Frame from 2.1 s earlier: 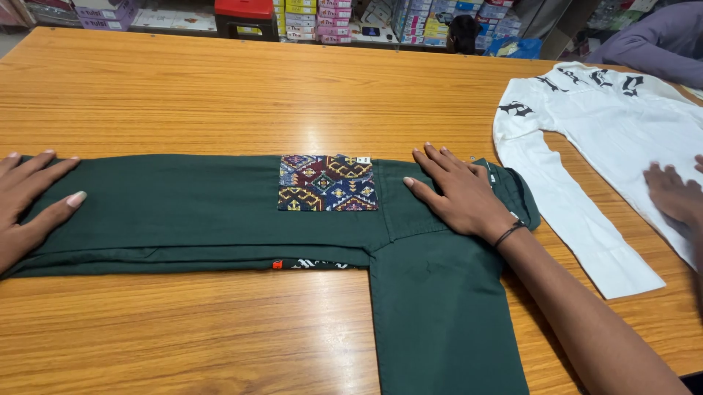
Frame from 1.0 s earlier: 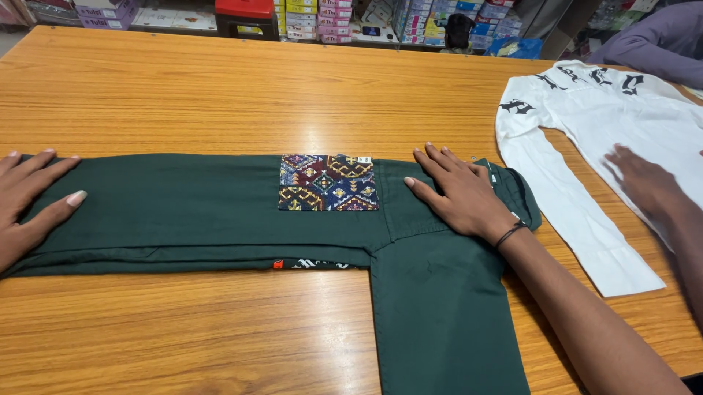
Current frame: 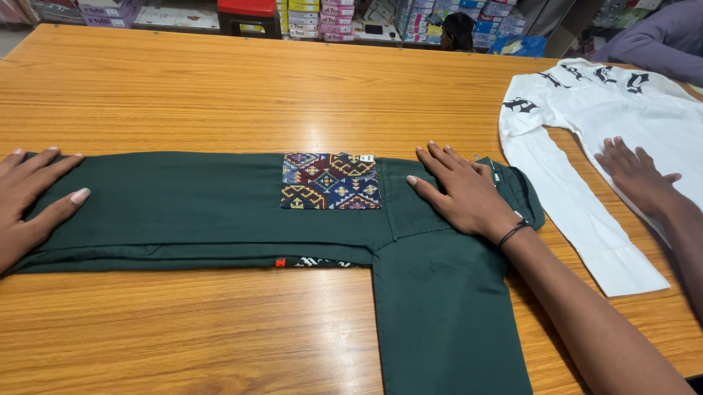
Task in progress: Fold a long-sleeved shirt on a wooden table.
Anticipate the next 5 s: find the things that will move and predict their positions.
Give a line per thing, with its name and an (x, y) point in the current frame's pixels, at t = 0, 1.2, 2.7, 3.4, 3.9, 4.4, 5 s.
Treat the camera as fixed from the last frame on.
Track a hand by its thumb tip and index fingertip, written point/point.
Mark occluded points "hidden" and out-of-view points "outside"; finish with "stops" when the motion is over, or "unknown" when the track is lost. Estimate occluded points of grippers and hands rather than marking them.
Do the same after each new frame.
dark green long-sleeved shirt with patterned pocket: (342, 226) (336, 229) (323, 237) (322, 237) (322, 237) (322, 237) (334, 247)
left hand: (84, 197)/(72, 158) (92, 180)/(96, 147) (52, 182)/(22, 188) (350, 201)/(350, 164) (355, 210)/(354, 167) (200, 200)/(197, 151) (24, 281)/(53, 247)
right hand: (415, 184)/(423, 150) (412, 189)/(418, 150) (371, 230)/(378, 170) (367, 228)/(376, 165) (369, 231)/(367, 179) (368, 231)/(364, 180) (375, 233)/(360, 181)

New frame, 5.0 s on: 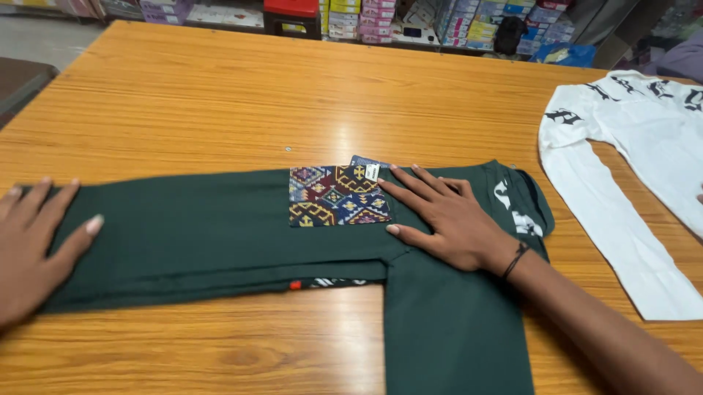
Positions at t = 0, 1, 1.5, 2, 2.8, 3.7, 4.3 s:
dark green long-sleeved shirt with patterned pocket: (354, 241) (361, 196) (370, 205) (368, 204) (345, 188) (338, 209) (329, 200)
left hand: (71, 249)/(97, 220) outside/(225, 342) (106, 347)/(137, 307) (161, 372)/(170, 303) (244, 283)/(261, 210) (228, 199)/(220, 169) (207, 186)/(189, 148)
right hand: (396, 230)/(384, 178) (375, 211)/(380, 154) (550, 323)/(546, 264) outside/(626, 344) (686, 185)/(651, 163) (677, 188)/(649, 172) (422, 190)/(425, 150)

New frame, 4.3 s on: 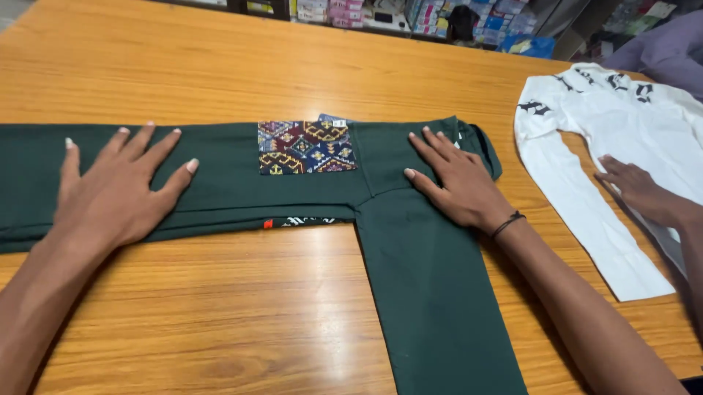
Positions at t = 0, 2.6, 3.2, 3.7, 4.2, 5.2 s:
right hand: (413, 176)/(415, 137) (425, 170)/(431, 132) (422, 174)/(430, 133) (419, 175)/(429, 135) (421, 168)/(428, 134) (418, 178)/(445, 131)

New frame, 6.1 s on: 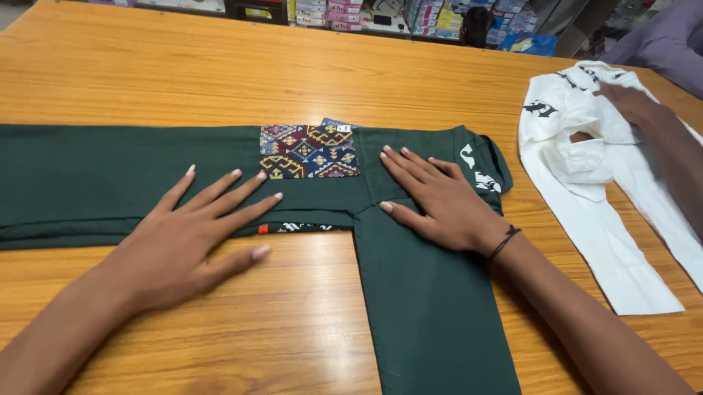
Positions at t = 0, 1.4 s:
left hand: (256, 249)/(275, 190) (266, 279)/(273, 260)
right hand: (388, 208)/(384, 155) (404, 191)/(398, 156)

